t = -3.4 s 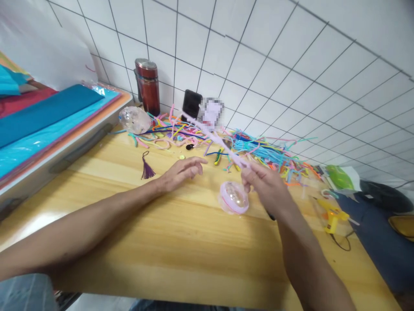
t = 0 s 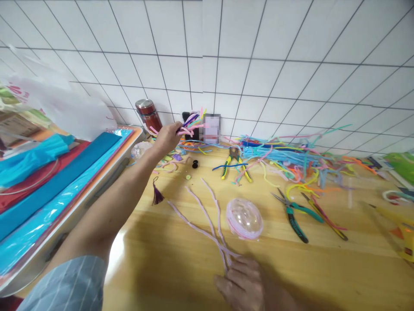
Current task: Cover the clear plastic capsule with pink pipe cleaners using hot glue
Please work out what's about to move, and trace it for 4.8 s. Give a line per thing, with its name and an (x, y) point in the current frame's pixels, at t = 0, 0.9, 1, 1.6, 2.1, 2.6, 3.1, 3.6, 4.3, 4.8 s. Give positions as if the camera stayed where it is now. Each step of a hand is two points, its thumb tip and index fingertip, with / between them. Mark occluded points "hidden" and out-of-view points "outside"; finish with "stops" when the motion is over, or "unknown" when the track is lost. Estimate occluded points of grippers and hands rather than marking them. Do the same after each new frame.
pink pipe cleaner: hidden hidden hidden (201, 149) (216, 142) (236, 171) (246, 221) (246, 234) (248, 224) (249, 218)
bunch of multicolored pipe cleaners: (184, 128) (180, 153) (179, 152) stops
left hand: (182, 133)/(184, 131) (193, 156)/(198, 149) (193, 157)/(195, 147) (194, 159)/(198, 157) (189, 153)/(190, 151) (206, 165)/(214, 158) (222, 226)/(213, 234) (217, 234)/(217, 242) (203, 215)/(197, 225) (205, 227)/(210, 221)
right hand: (224, 286)/(212, 285) (229, 283)/(201, 276) (236, 276)/(210, 266) (211, 151)/(211, 148) (229, 132)/(233, 138) (250, 179)/(258, 191) (281, 212)/(282, 221) (293, 233)/(286, 235) (316, 239)/(308, 239) (314, 230)/(311, 236)

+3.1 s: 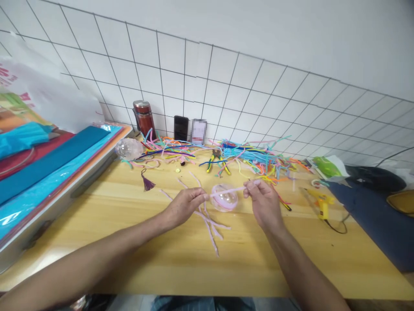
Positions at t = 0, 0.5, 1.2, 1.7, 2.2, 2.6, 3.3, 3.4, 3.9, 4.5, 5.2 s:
pink pipe cleaner: (227, 191) (227, 202) (229, 195) (229, 191) (219, 189) (203, 191) (196, 202) (197, 201) (188, 202) (181, 203) (178, 205)
left hand: (210, 195)/(203, 205) (205, 206)/(204, 216) (195, 193)/(188, 204) (197, 200)/(199, 198) (185, 178)/(187, 181) (174, 164)/(171, 172) (174, 168)/(173, 175) (175, 170)/(174, 174) (211, 232)/(216, 231) (213, 226)/(220, 225) (212, 225)/(217, 226)
right hand: (248, 180)/(250, 189) (255, 192)/(252, 197) (267, 194)/(265, 199) (267, 191)/(266, 198) (257, 195)/(256, 201) (235, 210)/(238, 223) (221, 233)/(230, 246) (220, 232)/(230, 246) (213, 232)/(217, 243) (218, 224)/(220, 232) (217, 225)/(216, 221)

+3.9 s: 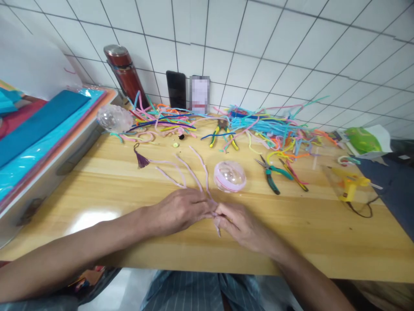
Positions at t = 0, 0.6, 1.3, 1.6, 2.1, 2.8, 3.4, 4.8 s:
pink pipe cleaner: (184, 183) (175, 186) (171, 187) (171, 188) (172, 182) (206, 193) (203, 187) (200, 187)
left hand: (211, 218)/(217, 215) (213, 213)/(222, 212) (212, 210)/(218, 211) (212, 211)/(219, 211) (208, 205)/(213, 207) (187, 179)/(193, 178) (173, 163)/(175, 163) (171, 165)/(176, 152)
right hand: (214, 216)/(218, 227) (220, 208)/(221, 217) (218, 210)/(217, 206) (219, 210)/(220, 219) (221, 209)/(220, 217) (239, 215)/(240, 225) (238, 212)/(240, 221) (232, 212)/(232, 222)

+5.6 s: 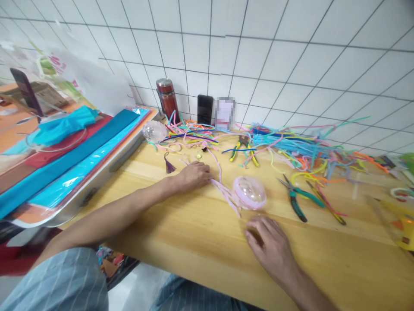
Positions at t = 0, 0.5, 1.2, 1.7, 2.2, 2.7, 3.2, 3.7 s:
pale pink pipe cleaner: hidden hidden hidden (195, 145) (184, 103) (249, 225) (242, 215) (236, 211)
bunch of multicolored pipe cleaners: (189, 135) (193, 133) (187, 126) (193, 134) stops
left hand: (211, 182)/(211, 181) (191, 136)/(191, 139) (179, 118)/(176, 117) (194, 145)/(191, 146) (188, 118)/(188, 120) (242, 230)/(246, 231) (219, 194)/(227, 194) (219, 190)/(224, 187)
right hand: (249, 228)/(247, 229) (272, 216)/(270, 223) (271, 216)/(270, 223) (270, 215)/(267, 222) (274, 214)/(272, 215) (269, 232)/(252, 221) (266, 237)/(250, 238) (261, 238)/(244, 245)

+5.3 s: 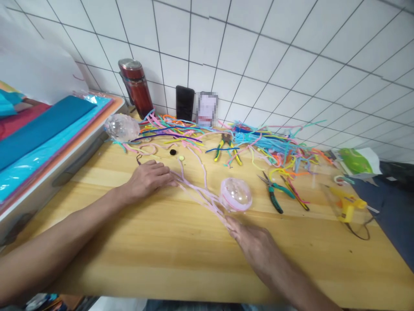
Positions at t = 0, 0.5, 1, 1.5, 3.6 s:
pale pink pipe cleaner: (202, 200) (199, 199) (197, 208) hidden hidden
bunch of multicolored pipe cleaners: (169, 131) (169, 131) (169, 131) (171, 131) (178, 133)
left hand: (176, 182)/(173, 180) (176, 177)/(169, 177) (199, 188)/(198, 182) (190, 124)/(188, 129) (183, 148)/(184, 141)
right hand: (233, 231)/(222, 222) (226, 221)/(221, 222) (225, 225)/(218, 224) (224, 227)/(220, 232) (222, 233)/(218, 238)

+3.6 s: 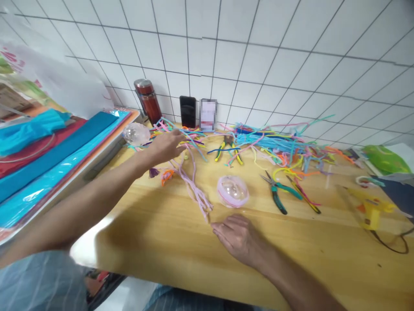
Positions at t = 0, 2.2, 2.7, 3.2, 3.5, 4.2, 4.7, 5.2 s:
bunch of pink pipe cleaners: (193, 186) (193, 186) (193, 186) (193, 186) (193, 186) (193, 186) (187, 182) (194, 168)
bunch of multicolored pipe cleaners: (181, 136) (177, 138) (174, 138) (175, 137) (177, 137) (166, 137) stops
left hand: (184, 149)/(186, 143) (191, 141)/(188, 142) (186, 139)/(181, 143) unknown

